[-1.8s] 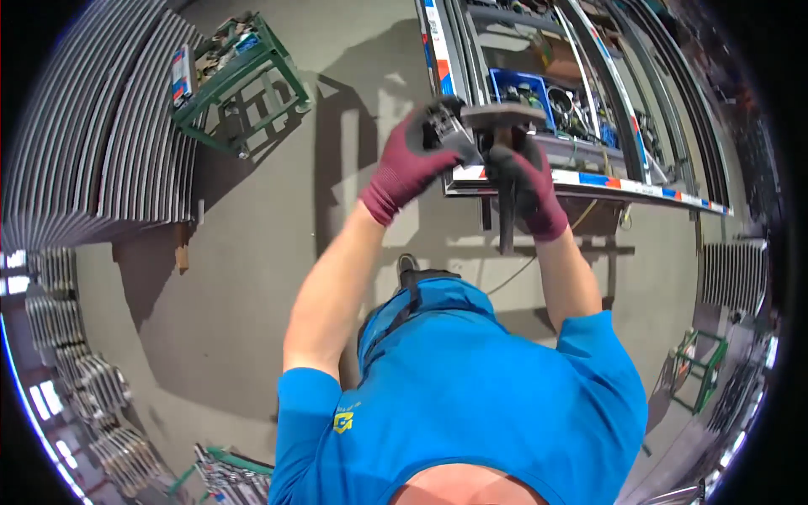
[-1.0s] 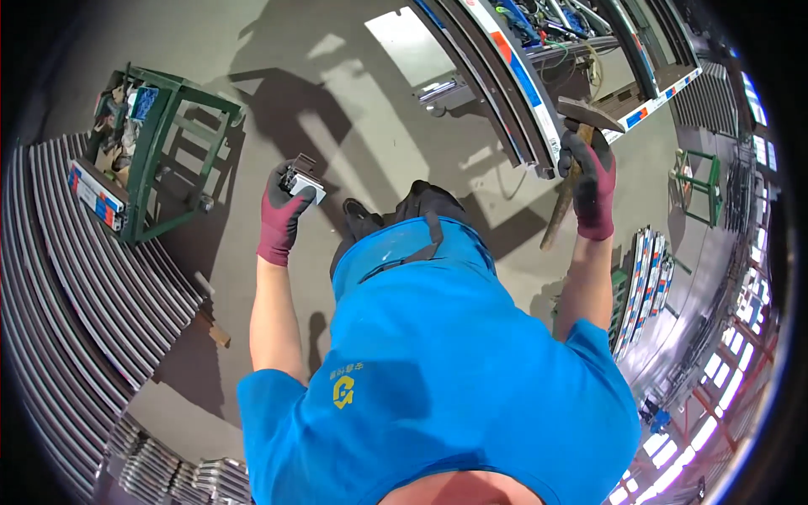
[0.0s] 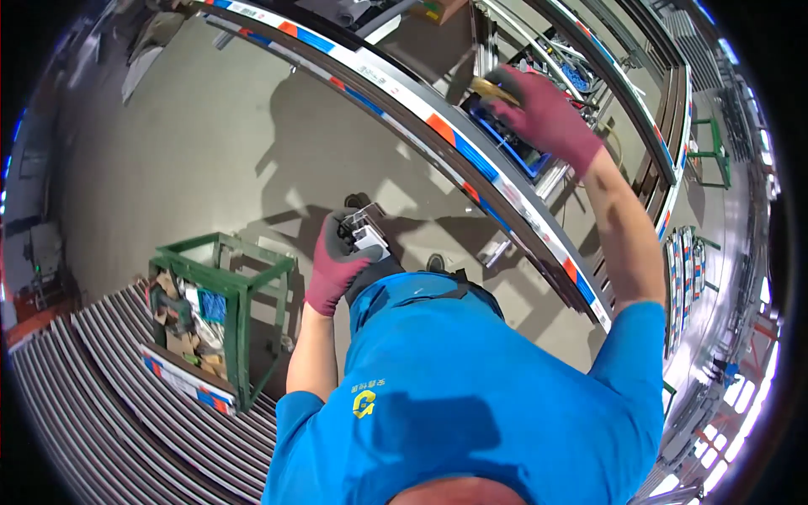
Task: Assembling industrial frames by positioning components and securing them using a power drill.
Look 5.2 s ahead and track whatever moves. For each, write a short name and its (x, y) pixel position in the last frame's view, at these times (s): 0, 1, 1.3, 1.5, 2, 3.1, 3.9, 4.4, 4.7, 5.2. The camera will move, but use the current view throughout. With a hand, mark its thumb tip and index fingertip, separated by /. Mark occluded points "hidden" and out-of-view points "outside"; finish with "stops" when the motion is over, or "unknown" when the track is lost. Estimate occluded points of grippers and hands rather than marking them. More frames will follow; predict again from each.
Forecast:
wooden-handled hammer: (492, 91) (462, 70) (466, 85) (435, 59) (400, 47) (428, 48) (542, 145) (538, 95) hidden hidden
small metal connector bracket: (364, 234) (368, 48) (365, 64) (361, 63) (359, 71) (357, 60) hidden hidden hidden hidden
left hand: (378, 254)/(359, 211) (362, 47)/(369, 39) (353, 66)/(366, 60) (347, 71)/(364, 59) (346, 79)/(362, 63) (350, 60)/(361, 58) (390, 58)/(402, 25) (303, 128)/(279, 99) (251, 241)/(227, 234) (212, 372)/(199, 379)
right hand: (487, 104)/(485, 76) (474, 73)/(471, 71) (475, 91)/(470, 88) (440, 62)/(428, 69) (408, 47)/(406, 49) (425, 49)/(436, 51) (544, 125)/(538, 126) (543, 130)/(543, 121) (520, 103)/(519, 103) (367, 203)/(364, 190)

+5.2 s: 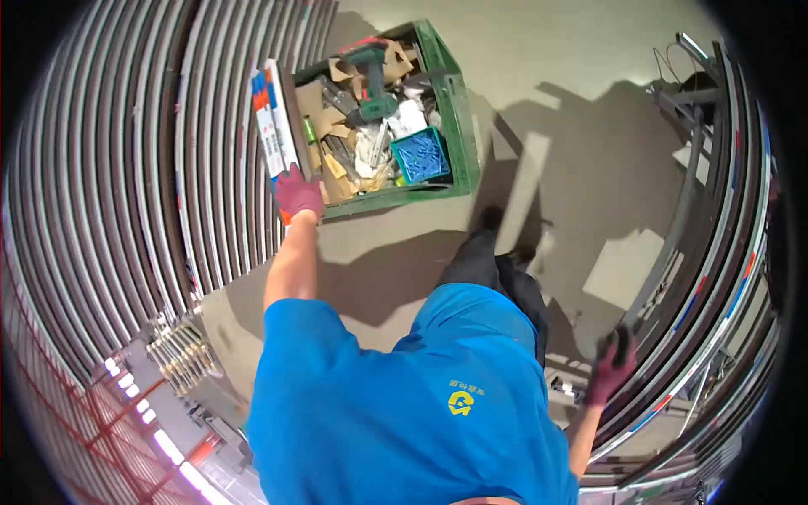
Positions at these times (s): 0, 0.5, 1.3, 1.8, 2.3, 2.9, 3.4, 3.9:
short aluminium profile with printed film: (285, 133) (289, 147) (429, 238) (477, 340) (546, 399) (517, 470) (505, 459) (503, 444)
left hand: (315, 180)/(293, 168) (302, 173)/(292, 171) (386, 330)/(383, 325) (402, 359)/(408, 343) (476, 393)/(489, 370) (533, 445)/(541, 438) (554, 424)/(573, 401) (569, 418)/(563, 407)
right hand: (614, 339)/(622, 326) (533, 310)/(534, 310) (468, 315)/(481, 286) (459, 344)/(459, 335) (522, 402)/(565, 372) (495, 470)/(539, 437) (480, 456)/(531, 447) (480, 441)/(526, 441)

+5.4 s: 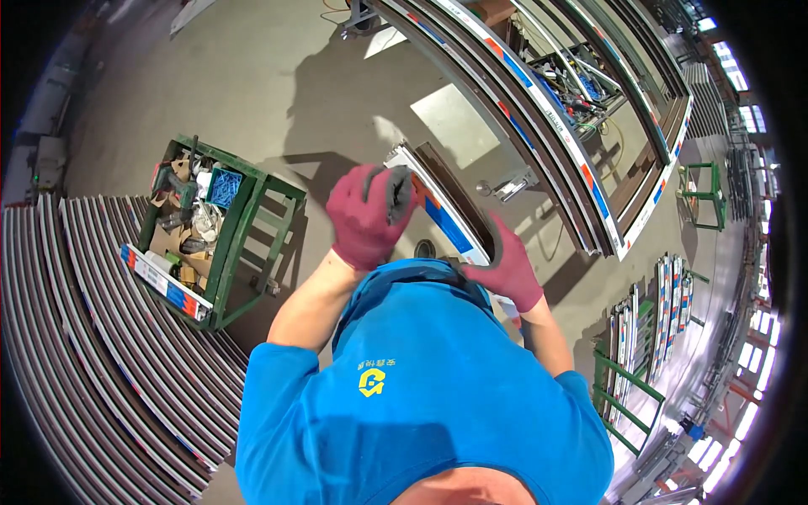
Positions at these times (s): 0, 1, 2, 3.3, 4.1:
short aluminium profile with printed film: (457, 225) (461, 228) (334, 182) (349, 171) (379, 185)
left hand: (409, 190)/(403, 174) (376, 186)/(367, 168) (204, 158)/(216, 141) (268, 191)/(297, 179) (271, 195)/(296, 174)
right hand: (466, 268)/(486, 210) (465, 269)/(474, 213) (465, 223)/(463, 187) (455, 232)/(450, 208) (499, 175)/(500, 167)

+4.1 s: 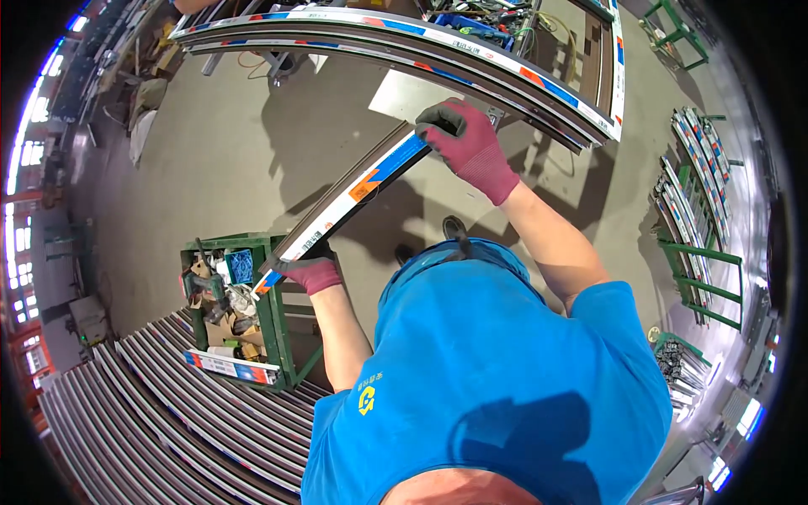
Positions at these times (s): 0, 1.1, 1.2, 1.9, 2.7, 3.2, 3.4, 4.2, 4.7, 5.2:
short aluminium profile with printed film: (341, 202) (331, 202) (330, 202) (343, 186) (394, 173) (384, 181) (373, 168) (316, 110) (329, 79) (337, 65)
left hand: (270, 256)/(284, 227) (262, 258)/(279, 226) (262, 258)/(279, 226) (267, 235)/(285, 206) (383, 247)/(340, 203) (375, 250)/(344, 222) (370, 237)/(344, 208) (319, 159)/(297, 140) (319, 127)/(304, 108) (312, 113)/(302, 91)
right hand: (425, 133)/(423, 125) (413, 139)/(419, 130) (411, 142)/(417, 132) (396, 174)/(390, 171) (385, 171)/(388, 157) (374, 200)/(383, 175) (385, 208)/(388, 184) (409, 30)/(417, 32) (407, 53)/(424, 31) (415, 54)/(432, 29)

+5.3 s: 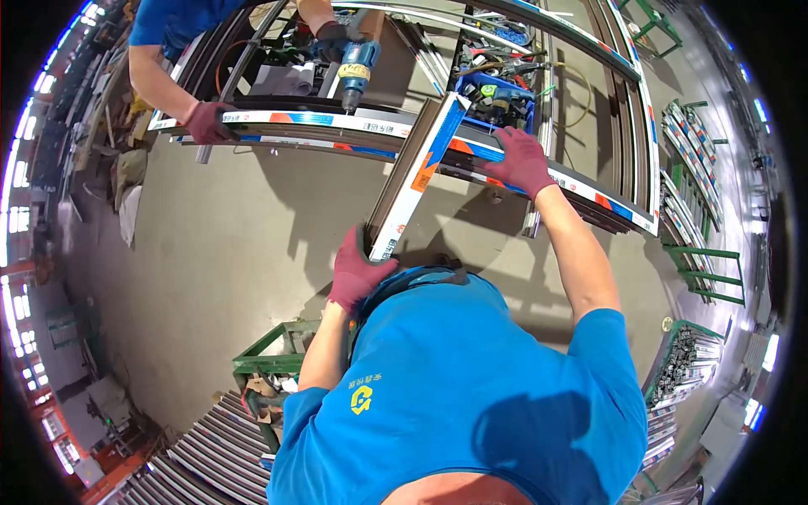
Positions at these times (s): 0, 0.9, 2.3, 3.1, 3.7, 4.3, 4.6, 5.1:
short aluminium profile with printed film: (409, 192) (383, 188) (395, 62) (362, 40) (352, 48) (352, 49) (352, 51) (354, 56)
left hand: (393, 261)/(368, 226) (379, 242)/(366, 214) (370, 76)/(351, 59) (348, 78)/(355, 74) (328, 89)/(335, 85) (330, 85)/(339, 79) (326, 86)/(337, 80) (333, 91)/(338, 84)
right hand: (487, 168)/(497, 133) (492, 162)/(503, 131) (395, 84)/(410, 83) (349, 42)/(360, 64) (449, 125)/(475, 114) (450, 124)/(469, 119) stops

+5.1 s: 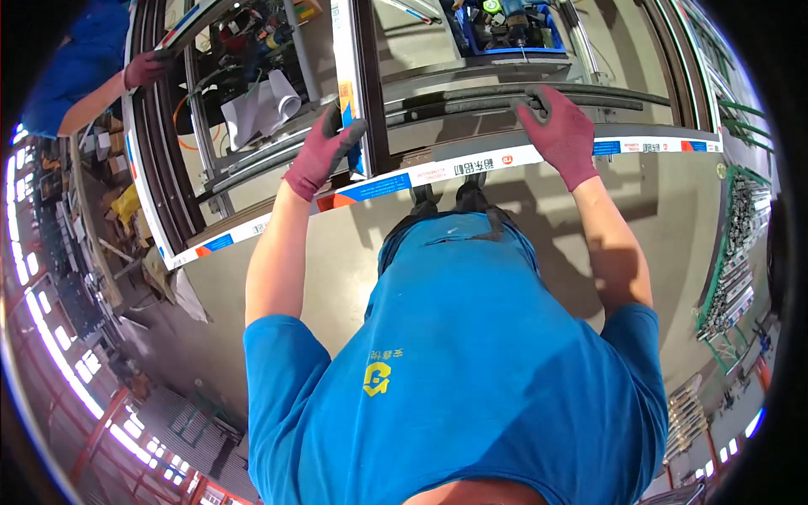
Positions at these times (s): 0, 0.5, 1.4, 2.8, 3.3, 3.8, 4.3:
short aluminium profile with printed film: (353, 61) (386, 55) (385, 45) (384, 31) (386, 28) (384, 31) (406, 46)
left hand: (364, 125)/(355, 104) (385, 66)/(387, 83) (373, 43)/(384, 75) (400, 71)/(395, 54) (398, 53)/(389, 78) (414, 62)/(408, 85) (434, 169)/(434, 149)
right hand: (522, 108)/(538, 87) (519, 107)/(538, 84) (517, 105)/(539, 84) (516, 111)/(539, 91) (511, 110)/(531, 92) (526, 107)/(544, 85) (531, 231)/(551, 226)

